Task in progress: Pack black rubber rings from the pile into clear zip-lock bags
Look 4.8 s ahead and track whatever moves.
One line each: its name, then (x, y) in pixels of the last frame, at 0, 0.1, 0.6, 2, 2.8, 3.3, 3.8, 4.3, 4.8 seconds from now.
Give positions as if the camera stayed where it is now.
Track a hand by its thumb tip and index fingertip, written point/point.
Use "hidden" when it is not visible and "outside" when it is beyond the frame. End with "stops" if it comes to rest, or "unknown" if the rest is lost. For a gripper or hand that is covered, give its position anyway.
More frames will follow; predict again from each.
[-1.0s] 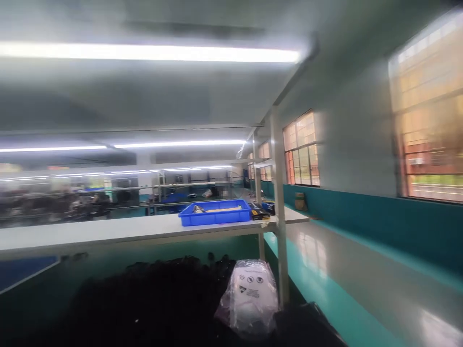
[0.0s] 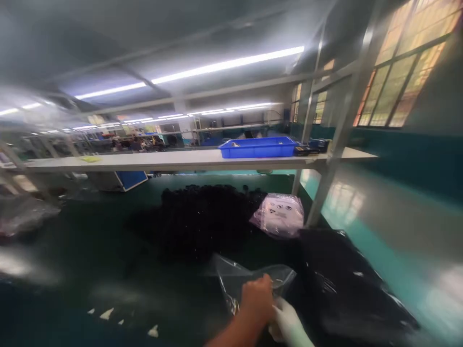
empty clear zip-lock bag: (250, 284) (249, 295) (250, 276) (252, 298) (226, 314) (241, 340) (232, 300) (232, 279) (212, 281)
left hand: (272, 293)/(271, 288) (262, 276)/(264, 276) (262, 257)/(262, 260) (267, 329)/(261, 278) (191, 272)/(186, 277) (249, 267)/(246, 270) (226, 237)/(228, 237) (192, 257)/(192, 259) (181, 293)/(188, 293)
right hand: (261, 287)/(262, 287) (273, 319)/(274, 317) (255, 315)/(262, 313) (290, 258)/(284, 266) (280, 263)/(274, 275) (259, 282)/(255, 294) (265, 310)/(260, 267) (255, 276)/(250, 283) (239, 283)/(233, 295)

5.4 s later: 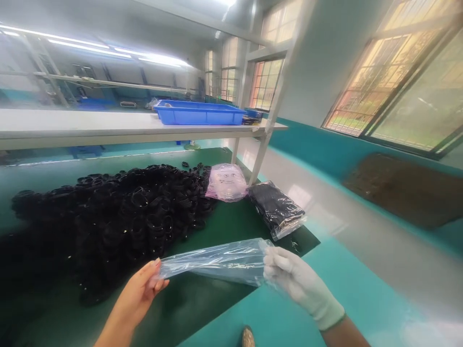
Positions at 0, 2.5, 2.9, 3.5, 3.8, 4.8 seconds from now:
empty clear zip-lock bag: (221, 262) (237, 252) stops
stack of black rubber rings: hidden hidden (152, 229) (165, 271) (162, 274) (175, 290)
left hand: (163, 263)/(158, 271) (177, 228)/(182, 225) (153, 241)/(154, 238) (145, 262)/(164, 248) (149, 268)/(164, 257) (150, 304)/(159, 300)

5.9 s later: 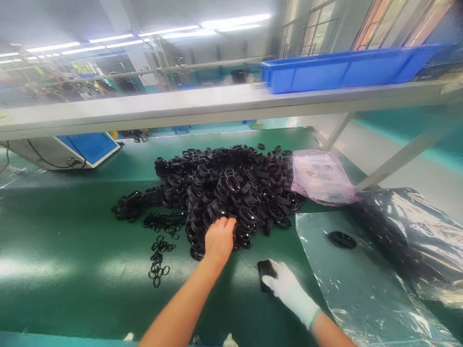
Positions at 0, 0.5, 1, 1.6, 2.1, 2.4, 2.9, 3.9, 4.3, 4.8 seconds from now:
stack of black rubber rings: hidden (267, 274) (267, 276) (263, 277) (261, 275) (262, 275) (258, 273) (256, 276) (254, 274) (261, 274)
small bunch of black rubber rings: (228, 226) (245, 269) (258, 277) hidden hidden hidden hidden hidden hidden hidden
small bunch of black rubber rings: hidden hidden hidden (221, 210) (220, 228) (236, 272) (250, 275) hidden hidden hidden
left hand: (232, 230)/(237, 225) (250, 261)/(241, 269) (258, 255)/(251, 268) (221, 214)/(224, 216) (218, 233)/(219, 231) (240, 258)/(237, 263) (252, 264)/(250, 274) (246, 276)/(242, 280) (243, 275)/(241, 281) (257, 292)/(257, 260)

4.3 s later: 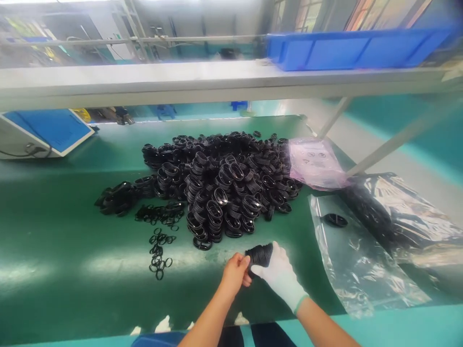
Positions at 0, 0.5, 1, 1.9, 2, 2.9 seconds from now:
left hand: (249, 259)/(247, 265) (263, 273)/(260, 244) (261, 272)/(261, 246) (249, 278)/(250, 247) stops
right hand: (257, 266)/(275, 243) (269, 259)/(272, 243) (267, 260)/(271, 243) (261, 264)/(273, 244) (260, 264)/(273, 243) (251, 264)/(277, 245)

